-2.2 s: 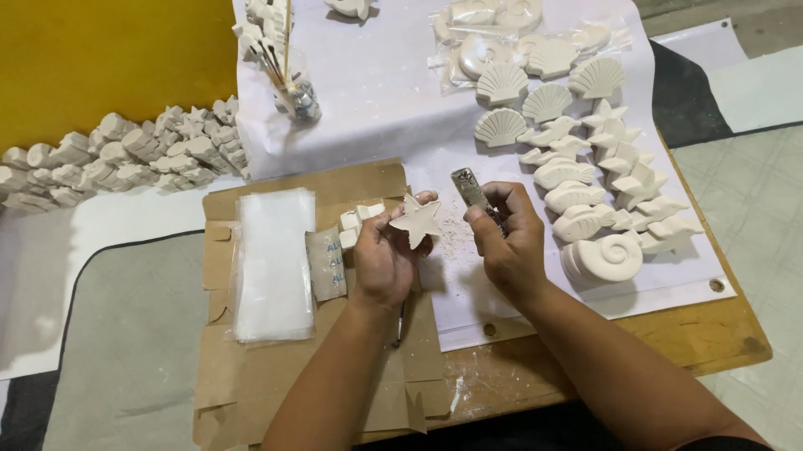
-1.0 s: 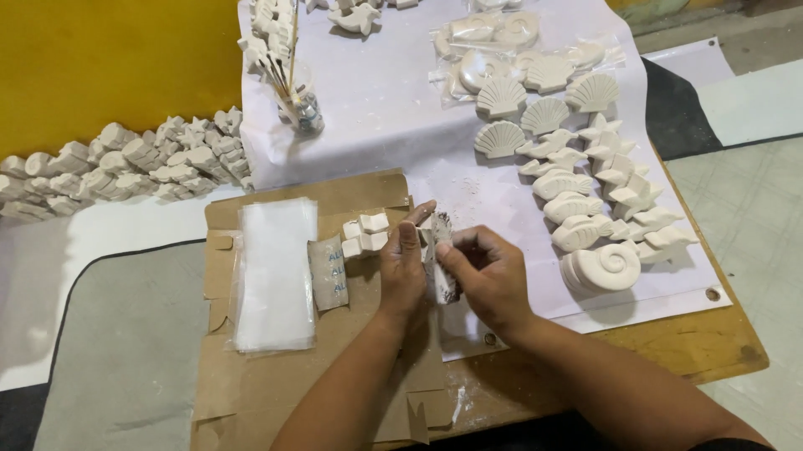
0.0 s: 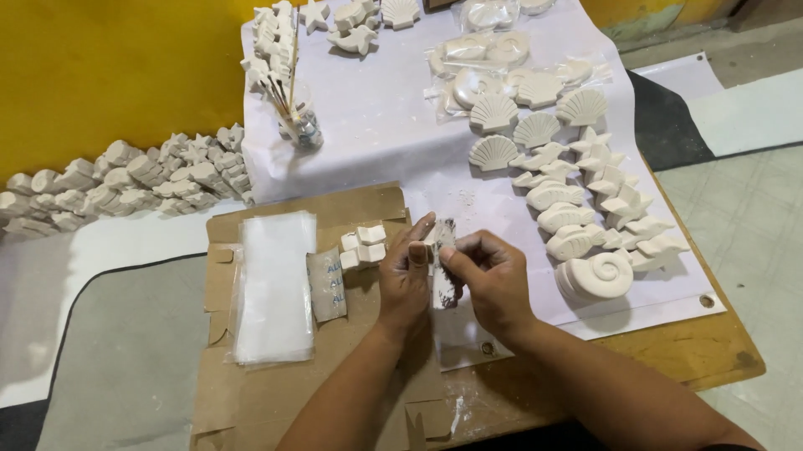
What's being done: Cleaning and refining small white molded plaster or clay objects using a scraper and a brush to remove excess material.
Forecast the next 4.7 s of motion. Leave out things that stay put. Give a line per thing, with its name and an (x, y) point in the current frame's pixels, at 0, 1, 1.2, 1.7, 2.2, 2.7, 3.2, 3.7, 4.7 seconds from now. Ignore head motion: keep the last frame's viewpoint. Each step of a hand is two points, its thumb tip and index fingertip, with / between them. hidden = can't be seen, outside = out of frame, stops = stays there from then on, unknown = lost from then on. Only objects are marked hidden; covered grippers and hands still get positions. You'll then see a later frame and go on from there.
white plaster starfish: (430, 241) (432, 243) (435, 241) (438, 246) (423, 256) (407, 247) (411, 250) stops
flat metal scraper: (443, 263) (446, 264) (450, 259) (454, 257) (491, 226) (446, 254) (438, 256) (430, 257) (428, 262)
left hand: (414, 242)/(428, 209) (421, 245)/(432, 213) (427, 246)/(436, 214) (430, 248)/(439, 216) (381, 233)/(432, 231) (388, 231)/(415, 211) (390, 232)/(419, 221) stops
right hand: (443, 249)/(450, 258) (445, 251)/(454, 258) (451, 243)/(459, 251) (457, 243)/(463, 249) (493, 211)/(495, 218) (438, 248)/(441, 240) (428, 252)/(429, 248) (416, 263)/(418, 259) (415, 266)/(419, 264)

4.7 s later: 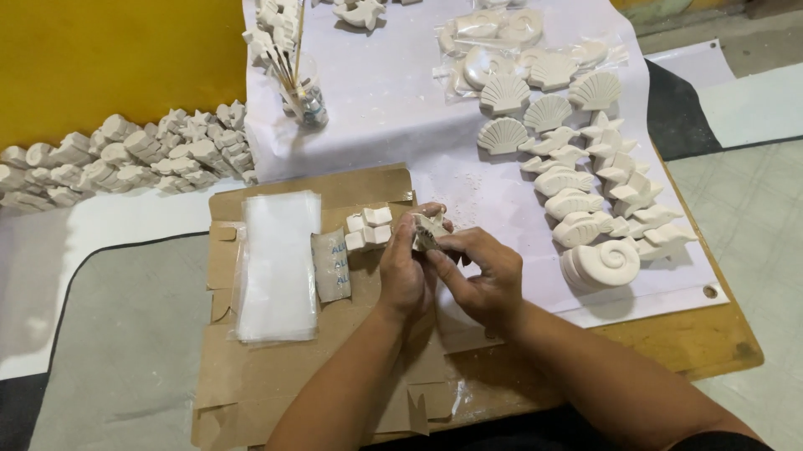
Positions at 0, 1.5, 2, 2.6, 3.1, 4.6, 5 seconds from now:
right hand: (428, 249)/(432, 247) (438, 241)/(442, 237) (440, 243)/(445, 241) (437, 242)/(447, 240) (446, 231)/(451, 230) (451, 235)/(457, 233) (442, 242)/(450, 244)

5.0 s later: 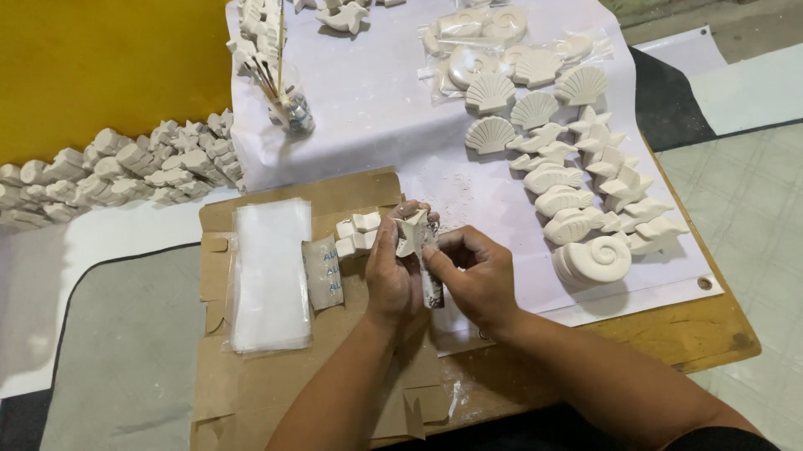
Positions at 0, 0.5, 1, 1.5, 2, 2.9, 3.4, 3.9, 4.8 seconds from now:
flat metal scraper: (430, 266) (440, 253) (438, 260) (440, 265) (440, 266) (434, 249) (447, 255) stops

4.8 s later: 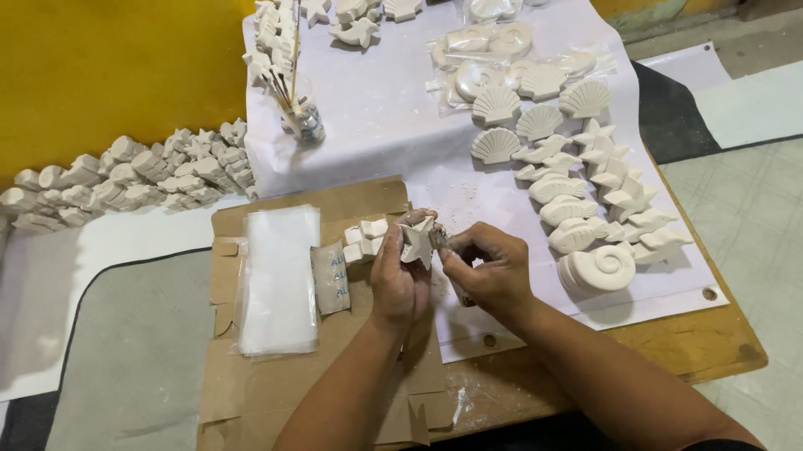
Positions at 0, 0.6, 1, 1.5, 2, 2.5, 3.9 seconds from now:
flat metal scraper: (450, 263) (450, 272) (451, 273) (454, 273) (448, 253) (454, 234) (467, 233)
right hand: (443, 248)/(449, 253) (437, 256)/(442, 258) (439, 255)/(444, 256) (443, 254)/(448, 253) (439, 250)/(442, 244) (450, 230)/(452, 225) (462, 217)/(466, 211)

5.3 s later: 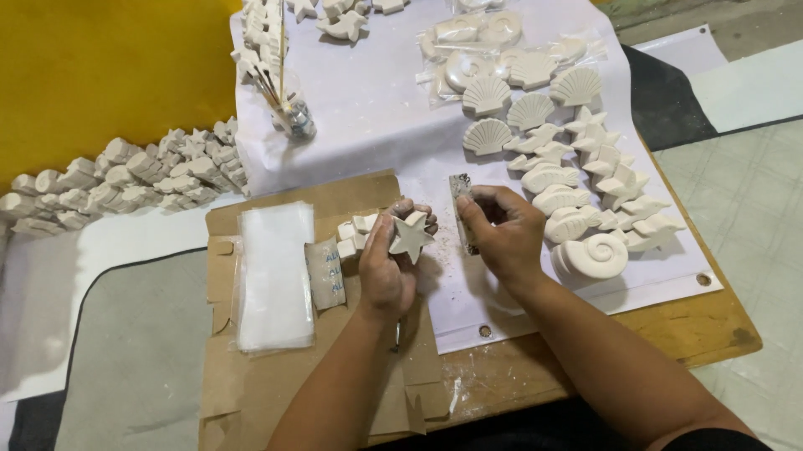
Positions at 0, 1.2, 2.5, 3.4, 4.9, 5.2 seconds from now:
white plaster starfish: (410, 237) (374, 214) (412, 231) (423, 231) (427, 236) (429, 240)
thin blue paintbrush: (398, 333) (445, 247) (509, 237) (521, 221) stops
left hand: (384, 219)/(406, 206) (356, 216)/(367, 180) (440, 243)/(416, 203) (447, 253)/(422, 214) (451, 257)/(428, 214) (454, 261)/(431, 216)
right hand: (464, 198)/(469, 192) (436, 245)/(456, 260) (466, 221)/(463, 235) (491, 202)/(480, 212) (492, 212)/(480, 235) (486, 215)/(475, 233)

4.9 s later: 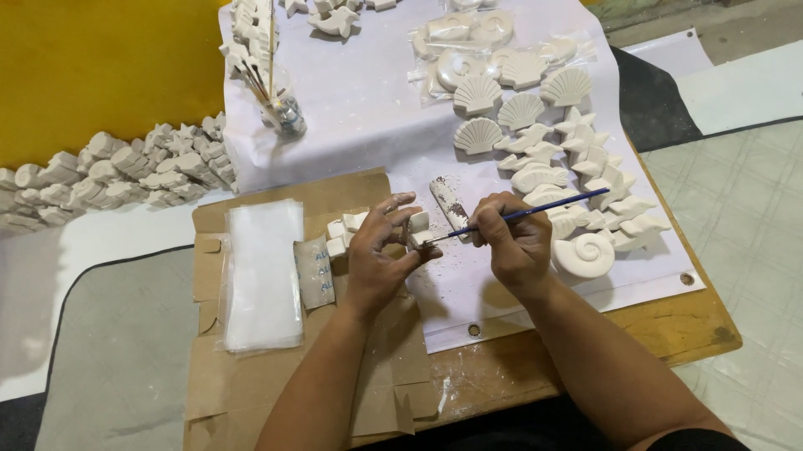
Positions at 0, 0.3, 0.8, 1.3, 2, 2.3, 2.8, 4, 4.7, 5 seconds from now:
thin blue paintbrush: (514, 217) (511, 217) (518, 212) (526, 209) (503, 208) (509, 221) (510, 222) (522, 229) (531, 213) (526, 218)
right hand: (483, 205)/(472, 229) (477, 209)/(467, 227) (484, 203)/(472, 225) (496, 196)/(481, 217) (466, 206)/(458, 229) (467, 210)/(463, 232) (473, 211)/(463, 233) (482, 217)/(469, 230) (505, 199)/(485, 217) (491, 207)/(473, 227)

